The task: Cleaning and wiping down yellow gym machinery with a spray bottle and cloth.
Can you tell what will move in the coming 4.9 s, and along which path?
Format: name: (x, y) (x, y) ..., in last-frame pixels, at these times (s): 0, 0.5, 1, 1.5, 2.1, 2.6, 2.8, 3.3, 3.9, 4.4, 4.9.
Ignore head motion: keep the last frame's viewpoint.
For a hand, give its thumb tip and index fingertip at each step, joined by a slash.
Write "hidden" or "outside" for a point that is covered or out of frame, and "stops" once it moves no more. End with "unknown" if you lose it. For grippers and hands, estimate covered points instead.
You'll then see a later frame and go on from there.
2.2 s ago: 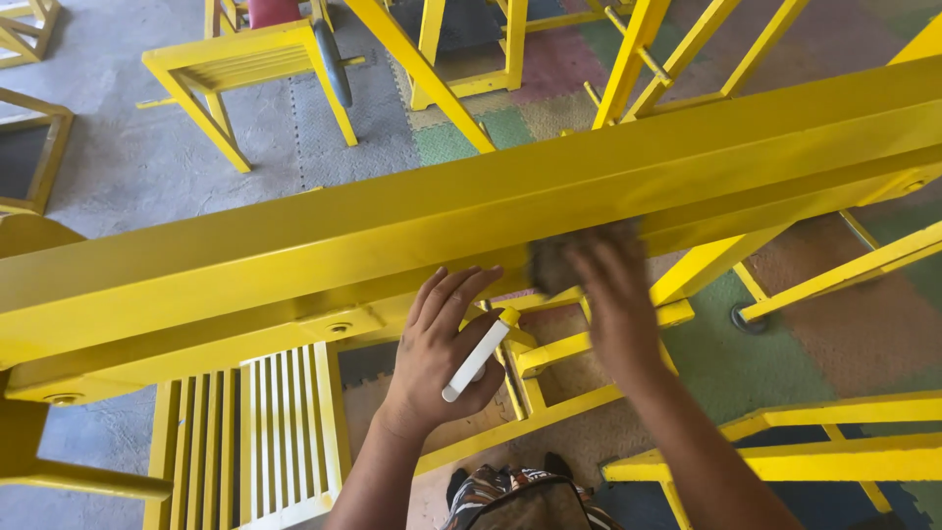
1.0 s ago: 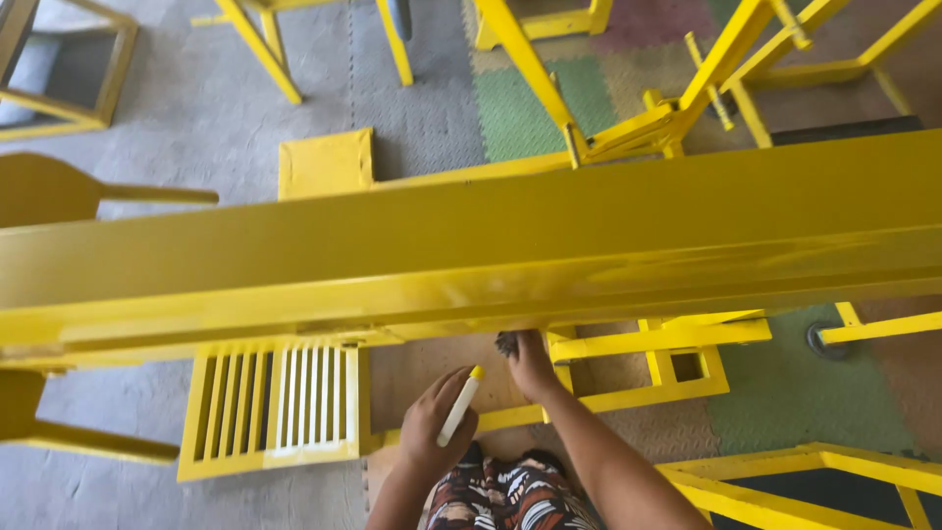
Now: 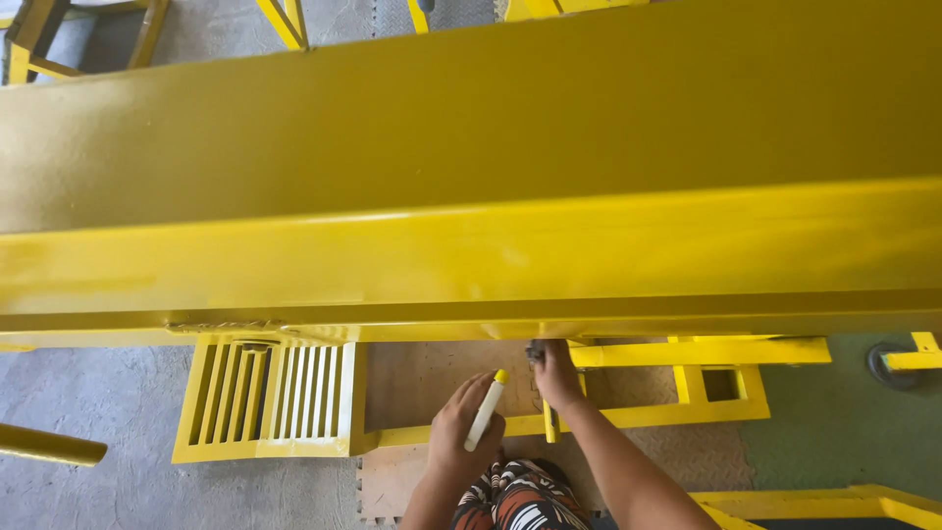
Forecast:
spray bottle with white and yellow head: (484, 412) (476, 418) (422, 442) (401, 446) (411, 440) (401, 441) (409, 430) (410, 426) (465, 438) (493, 446) (483, 453)
grey-brown wiping cloth: (536, 352) (540, 343) (492, 332) (510, 356) (472, 340) (462, 289) (476, 290) (543, 318) (551, 363) (570, 431) (618, 378)
left hand: (492, 414)/(493, 372) (483, 424)/(486, 378) (435, 447)/(431, 395) (415, 454)/(408, 402) (425, 452)/(416, 406) (415, 443)/(397, 404) (421, 430)/(403, 391) (421, 427)/(404, 388) (478, 443)/(469, 398) (505, 451)/(498, 403) (492, 463)/(491, 410)
right hand: (534, 353)/(533, 339) (544, 312)/(540, 318) (510, 287)/(494, 279) (524, 288)/(496, 275) (508, 380)/(477, 340) (453, 325)/(429, 295) (487, 334)/(476, 304) (539, 351)/(532, 331) (570, 375)/(547, 356) (586, 440)/(566, 426) (637, 371)/(616, 353)

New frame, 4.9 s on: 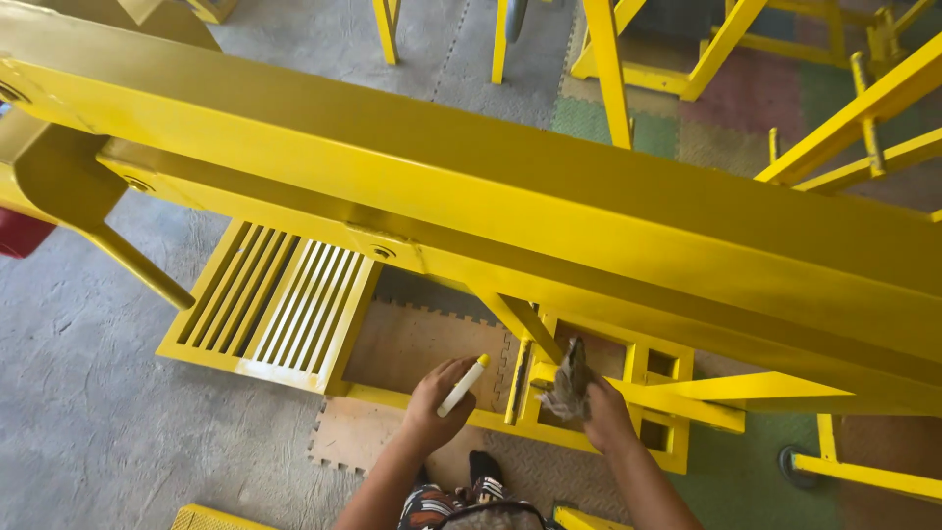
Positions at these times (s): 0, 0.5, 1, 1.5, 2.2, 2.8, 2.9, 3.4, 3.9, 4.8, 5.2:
spray bottle with white and yellow head: (462, 387) (333, 330) (288, 271) (299, 301) (531, 410) (673, 464) (660, 458) (626, 411) (609, 402) (605, 414) (599, 416)
grey-brown wiping cloth: (568, 383) (505, 314) (473, 316) (463, 267) (819, 352) (672, 502) (659, 492) (707, 411) (700, 422) (755, 467) (605, 428)
left hand: (466, 396)/(477, 359) (346, 331)/(352, 284) (299, 277)/(315, 231) (311, 305)/(334, 268) (542, 413)/(580, 388) (675, 475)/(706, 458) (666, 469)/(690, 451) (629, 418)/(643, 404) (611, 408)/(628, 396) (608, 421)/(627, 411) (600, 422)/(621, 413)
right hand: (584, 381)/(572, 364) (537, 307)/(522, 288) (497, 315)/(490, 290) (450, 313)/(446, 256) (801, 384)/(820, 345) (695, 516)/(682, 495) (673, 503)/(672, 481) (686, 421)/(715, 414) (673, 420)/(688, 411) (726, 460)/(763, 462) (592, 419)/(604, 421)

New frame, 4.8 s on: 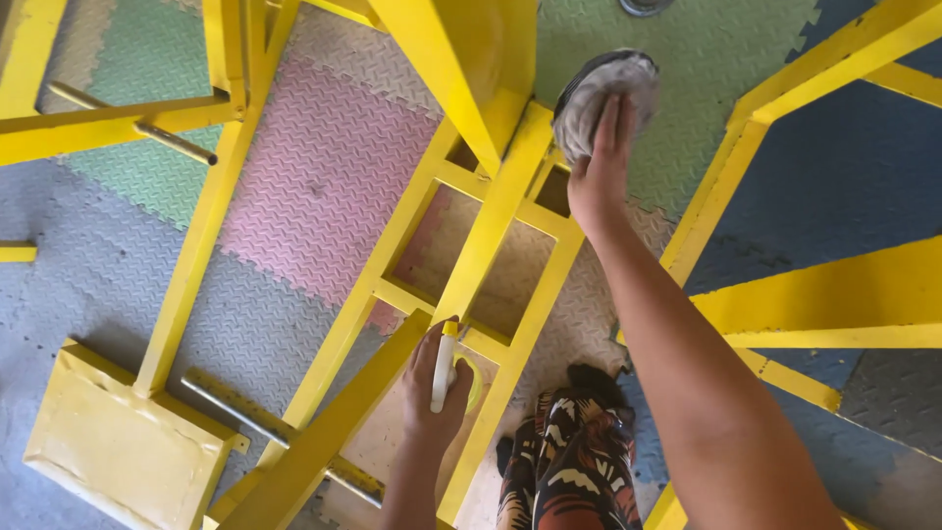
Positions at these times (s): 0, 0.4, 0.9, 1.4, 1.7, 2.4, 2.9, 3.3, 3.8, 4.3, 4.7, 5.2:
spray bottle with white and yellow head: (445, 370) (448, 379) (449, 396) (396, 522) hidden hidden hidden outside outside outside outside hidden
grey-brown wiping cloth: (603, 103) (509, 284) (473, 303) (562, 229) hidden hidden hidden hidden hidden hidden hidden hidden
left hand: (460, 366)/(452, 322) (461, 374)/(453, 333) (462, 393)/(443, 355) (441, 527)/(413, 418) unknown
right hand: (584, 143)/(597, 90) (491, 301)/(499, 281) (477, 309)/(466, 304) (579, 318)/(565, 216) unknown

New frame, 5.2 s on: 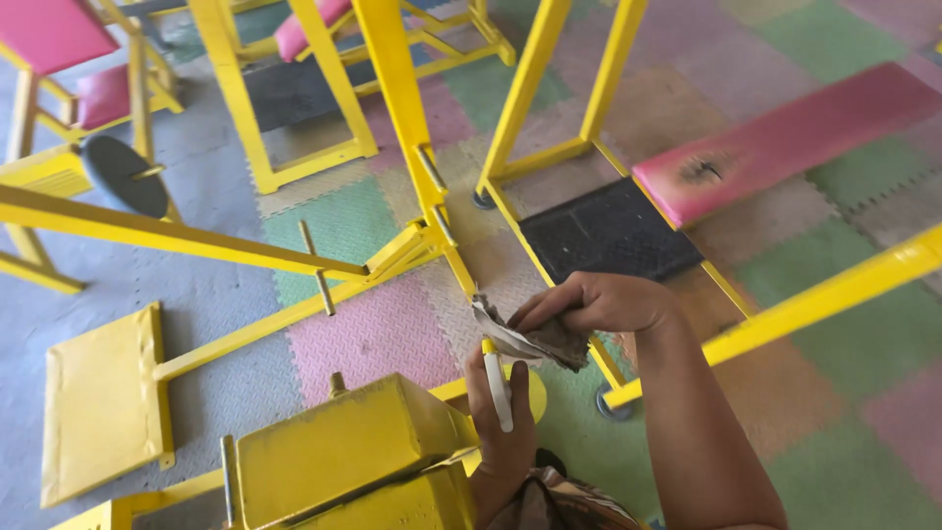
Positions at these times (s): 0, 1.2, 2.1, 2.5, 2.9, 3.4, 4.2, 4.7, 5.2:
spray bottle with white and yellow head: (500, 389) (501, 325) (493, 329) (457, 306) (458, 312) (438, 323) (489, 289) (592, 303) (634, 383)
grey-brown wiping cloth: (527, 336) (524, 291) (507, 289) (460, 270) (459, 280) (435, 291) (392, 300) (510, 396) (545, 343)
left hand: (519, 364)/(490, 338) (513, 306)/(485, 288) (501, 308)/(473, 298) (460, 287)/(428, 283) (463, 297)/(428, 295) (440, 308)/(405, 311) (466, 274)/(457, 305) (583, 308)/(574, 314) (620, 379)/(610, 396)
right hand: (577, 335)/(526, 333) (551, 293)/(519, 281) (528, 281)/(491, 278) (482, 255)/(442, 271) (475, 265)/(444, 280) (449, 280)/(415, 298) (403, 263)/(376, 298) (546, 377)/(516, 434) (559, 338)/(572, 334)

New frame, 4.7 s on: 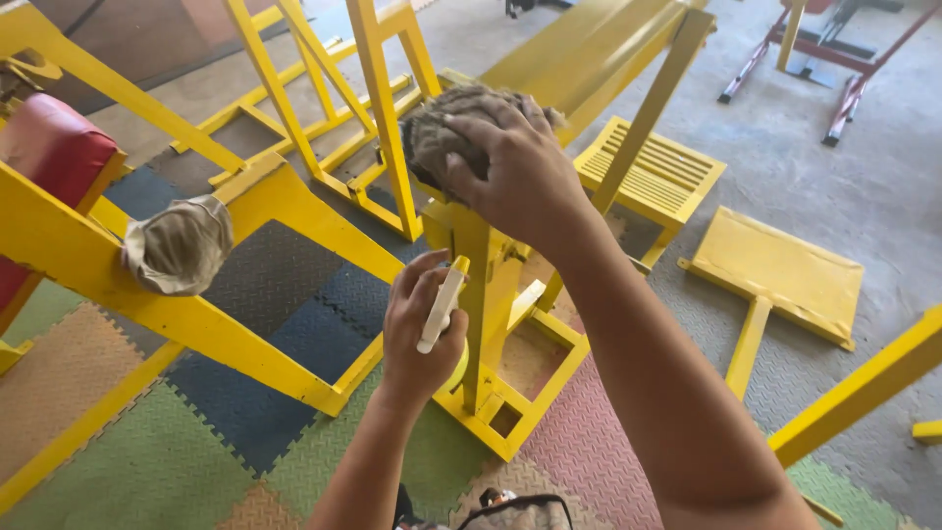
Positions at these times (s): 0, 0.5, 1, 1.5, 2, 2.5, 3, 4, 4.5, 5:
spray bottle with white and yellow head: (443, 309) (389, 297) (375, 295) (391, 315) (384, 366) (431, 375) (442, 382) (433, 386) (438, 384) (454, 408)
grey-brown wiping cloth: (468, 135) (463, 193) (428, 196) (420, 193) (438, 276) (465, 317) (498, 367) (513, 348) (531, 330) (490, 384)
left hand: (449, 308)/(454, 276) (400, 298)/(405, 270) (386, 297)/(393, 266) (401, 318)/(408, 288) (397, 369)/(401, 342) (443, 377)/(442, 348) (452, 382)/(452, 357) (440, 389)/(444, 361) (443, 385)/(446, 358) (460, 407)/(462, 378)
right hand: (454, 164)/(456, 117) (456, 232)/(449, 198) (444, 253)/(435, 208) (427, 257)/(418, 210) (445, 319)/(436, 277) (484, 349)/(458, 329) (507, 400)/(484, 380) (508, 347)/(509, 329) (517, 340)/(513, 327) (489, 380)/(482, 373)

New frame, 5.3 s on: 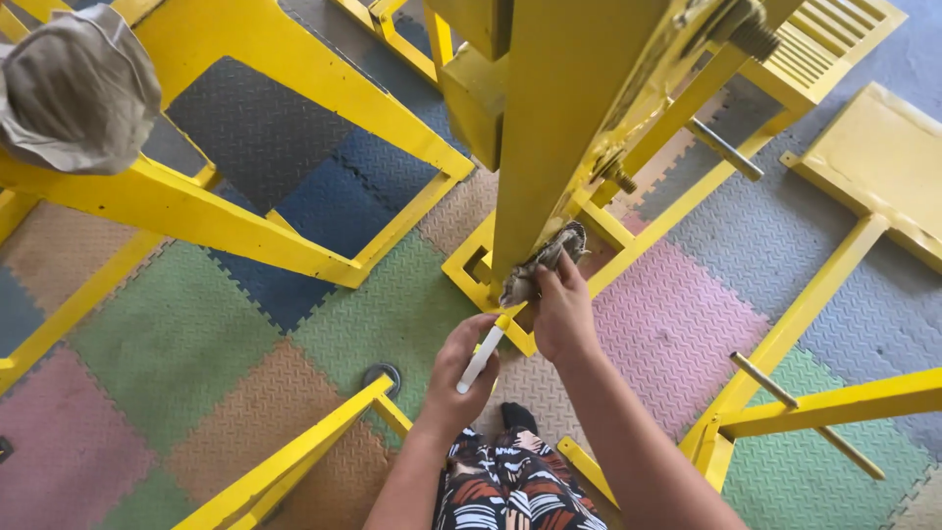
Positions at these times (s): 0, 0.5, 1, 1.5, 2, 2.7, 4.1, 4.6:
spray bottle with white and yellow head: (481, 358) (470, 358) (485, 349) (483, 369) (478, 412) (414, 453) (396, 419) (438, 397)
grey-brown wiping cloth: (543, 264) (561, 271) (550, 285) (553, 263) (570, 259) (608, 207) (504, 261) (507, 277)
left hand: (492, 357)/(495, 317) (482, 351)/(479, 322) (496, 350)/(493, 317) (493, 364)/(491, 335) (490, 410)/(494, 363) (431, 450)/(443, 393) (412, 413)/(407, 375) (450, 396)/(439, 359)
right hand: (540, 269)/(535, 245) (559, 256)/(553, 246) (546, 268)/(544, 266) (559, 257)/(553, 244) (570, 263)/(566, 234) (582, 277)/(590, 225) (499, 317)/(489, 280) (508, 348)/(498, 303)

